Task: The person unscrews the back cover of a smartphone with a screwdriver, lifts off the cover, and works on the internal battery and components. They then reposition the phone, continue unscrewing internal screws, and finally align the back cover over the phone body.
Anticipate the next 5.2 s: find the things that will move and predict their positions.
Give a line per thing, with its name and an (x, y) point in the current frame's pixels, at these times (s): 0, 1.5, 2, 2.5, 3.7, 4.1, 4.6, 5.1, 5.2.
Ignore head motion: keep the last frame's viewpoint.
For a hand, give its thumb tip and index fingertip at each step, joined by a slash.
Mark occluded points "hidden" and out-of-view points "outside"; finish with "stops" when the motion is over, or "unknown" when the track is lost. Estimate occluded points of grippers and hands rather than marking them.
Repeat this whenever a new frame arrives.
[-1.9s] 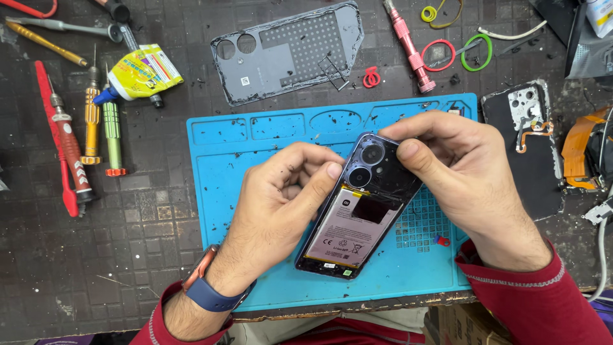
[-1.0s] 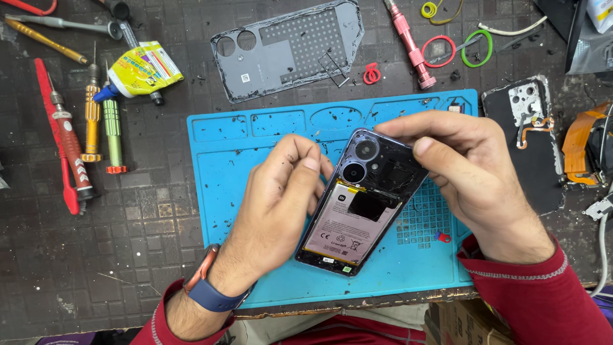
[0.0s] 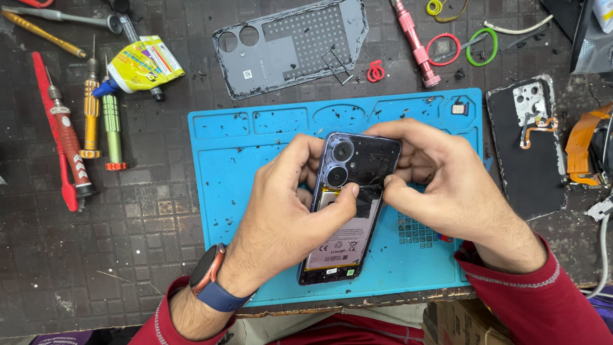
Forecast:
left hand: (355, 192)/(333, 162) (353, 195)/(329, 183) (360, 199)/(341, 186) (360, 201)/(343, 181) (349, 186)/(331, 168) (348, 185)/(328, 170) (346, 184)/(331, 160) (348, 184)/(329, 166) (348, 184)/(331, 165)
right hand: (389, 183)/(368, 144) (383, 172)/(346, 160) (386, 181)/(345, 158) (389, 174)/(346, 158) (380, 169)/(379, 152) (376, 166)/(378, 150) (377, 158)/(377, 146) (378, 174)/(377, 161) (377, 176)/(378, 163)

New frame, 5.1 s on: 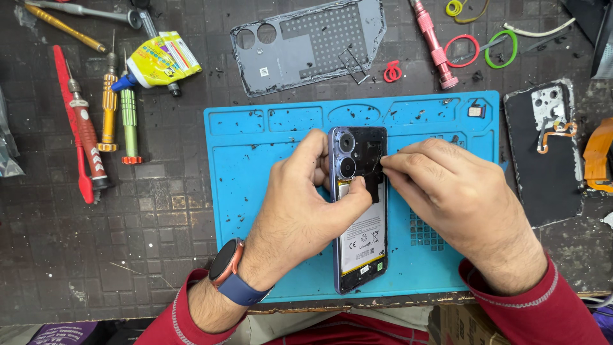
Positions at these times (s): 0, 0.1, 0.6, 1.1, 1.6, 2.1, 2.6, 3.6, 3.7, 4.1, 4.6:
left hand: (362, 184)/(343, 165) (362, 184)/(345, 164) (362, 183)/(348, 162) (361, 184)/(346, 161) (362, 184)/(345, 160) (363, 184)/(344, 163) (362, 183)/(339, 166) (359, 181)/(335, 173) (359, 182)/(337, 172) (356, 185)/(347, 167) (354, 183)/(338, 145)
right hand: (391, 175)/(391, 162) (391, 177)/(392, 164) (389, 178)/(397, 167) (390, 176)/(396, 158) (396, 175)/(398, 157) (390, 179)/(398, 171) (406, 174)/(411, 160) (402, 182)/(428, 189) (404, 184)/(431, 190) (428, 207)/(448, 204) (422, 174)/(458, 194)

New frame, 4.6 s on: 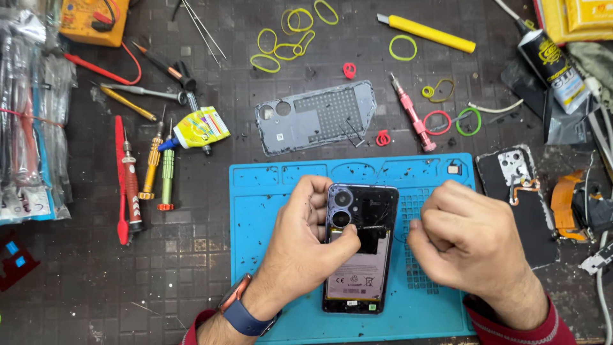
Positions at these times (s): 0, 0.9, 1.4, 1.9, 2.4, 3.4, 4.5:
smartphone with exposed battery: (359, 249) (383, 252) (368, 230) (364, 250) (356, 256) (357, 244) (359, 248)
left hand: (355, 228)/(340, 196) (370, 260)/(373, 182) (347, 223)/(366, 177) (373, 266)/(374, 212) (359, 292)/(374, 221) (360, 286)/(365, 215) (361, 289)/(362, 219)
right hand: (412, 222)/(443, 238) (423, 199)/(417, 191) (440, 203)/(420, 182) (438, 188)/(423, 187) (440, 188)/(424, 185) (419, 200)/(413, 195) (424, 155)/(432, 140)

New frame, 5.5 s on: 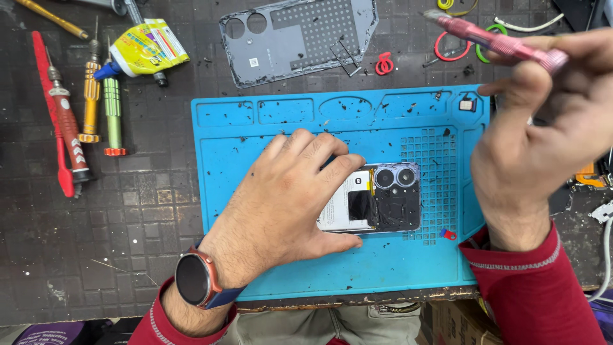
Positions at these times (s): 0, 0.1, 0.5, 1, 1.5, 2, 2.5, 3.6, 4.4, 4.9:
pink precision screwdriver: (498, 42) (513, 72) (448, 154) (428, 163) (427, 164) (428, 164) (431, 166) (430, 164) (410, 172) (411, 170)
right hand: (515, 81)/(540, 64) (520, 97)/(546, 79) (473, 154)/(513, 125) (447, 171)/(495, 131) (446, 179)/(496, 134) (447, 176)/(497, 136) (447, 178)/(497, 139) (442, 167)/(501, 140) (404, 186)/(436, 166) (407, 180)/(442, 162)

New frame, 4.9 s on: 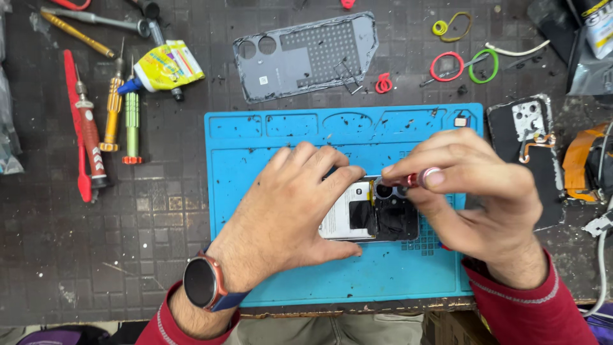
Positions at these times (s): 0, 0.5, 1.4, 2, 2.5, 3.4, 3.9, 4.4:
pink precision screwdriver: (408, 180) (409, 182) (401, 184) (406, 184) (401, 186) (406, 180) (393, 183) (396, 183)
right hand: (405, 190)/(436, 173) (411, 187)/(434, 175) (401, 192)/(422, 179) (400, 196)/(434, 179) (400, 198)/(432, 186) (401, 191)/(427, 174) (389, 198)/(408, 179) (389, 196)/(416, 178)

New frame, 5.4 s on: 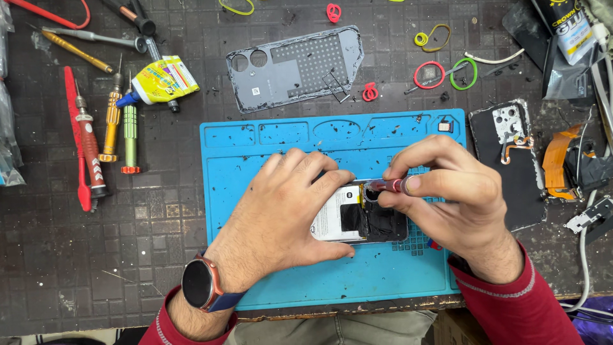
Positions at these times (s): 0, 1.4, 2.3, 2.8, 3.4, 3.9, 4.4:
pink precision screwdriver: (390, 185) (390, 183) (395, 178) (395, 182) (392, 187) (394, 179) (434, 169)
left hand: (344, 255)/(346, 179) (344, 254)/(346, 180) (345, 255)/(347, 181) (344, 254)/(345, 179) (344, 255)/(347, 180) (343, 254)/(346, 179) (348, 220)/(342, 182)
right hand: (379, 200)/(414, 177) (395, 186)/(411, 171) (404, 186)/(433, 171) (394, 200)/(424, 176) (393, 192)/(426, 173) (402, 186)/(434, 161) (445, 169)/(484, 141)

